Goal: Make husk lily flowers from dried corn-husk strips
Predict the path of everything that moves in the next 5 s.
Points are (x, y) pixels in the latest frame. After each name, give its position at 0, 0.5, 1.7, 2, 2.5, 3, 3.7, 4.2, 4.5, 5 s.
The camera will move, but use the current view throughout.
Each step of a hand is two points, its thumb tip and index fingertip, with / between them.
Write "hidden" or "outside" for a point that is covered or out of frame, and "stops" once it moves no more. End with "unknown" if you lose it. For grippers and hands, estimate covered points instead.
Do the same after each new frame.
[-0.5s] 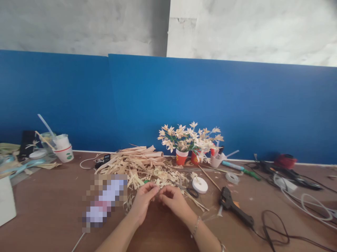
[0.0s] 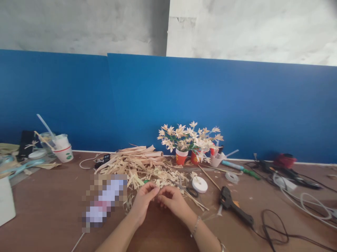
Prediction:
black hot glue gun: (233, 206) (233, 206) (233, 206) (233, 206) (233, 206) (231, 202) (226, 191) (205, 190) (181, 200) (178, 203)
small corn-husk flower piece: (159, 189) (159, 189) (160, 190) (161, 190) (161, 191) (163, 191) stops
right hand: (157, 197)/(159, 198) (157, 198)/(159, 200) (161, 198)/(159, 200) (160, 196)/(160, 199) (164, 193)/(162, 194) (243, 212)/(233, 200) (230, 199)/(226, 189) (200, 190)/(199, 189) (180, 200)/(178, 196) (179, 204)/(177, 200)

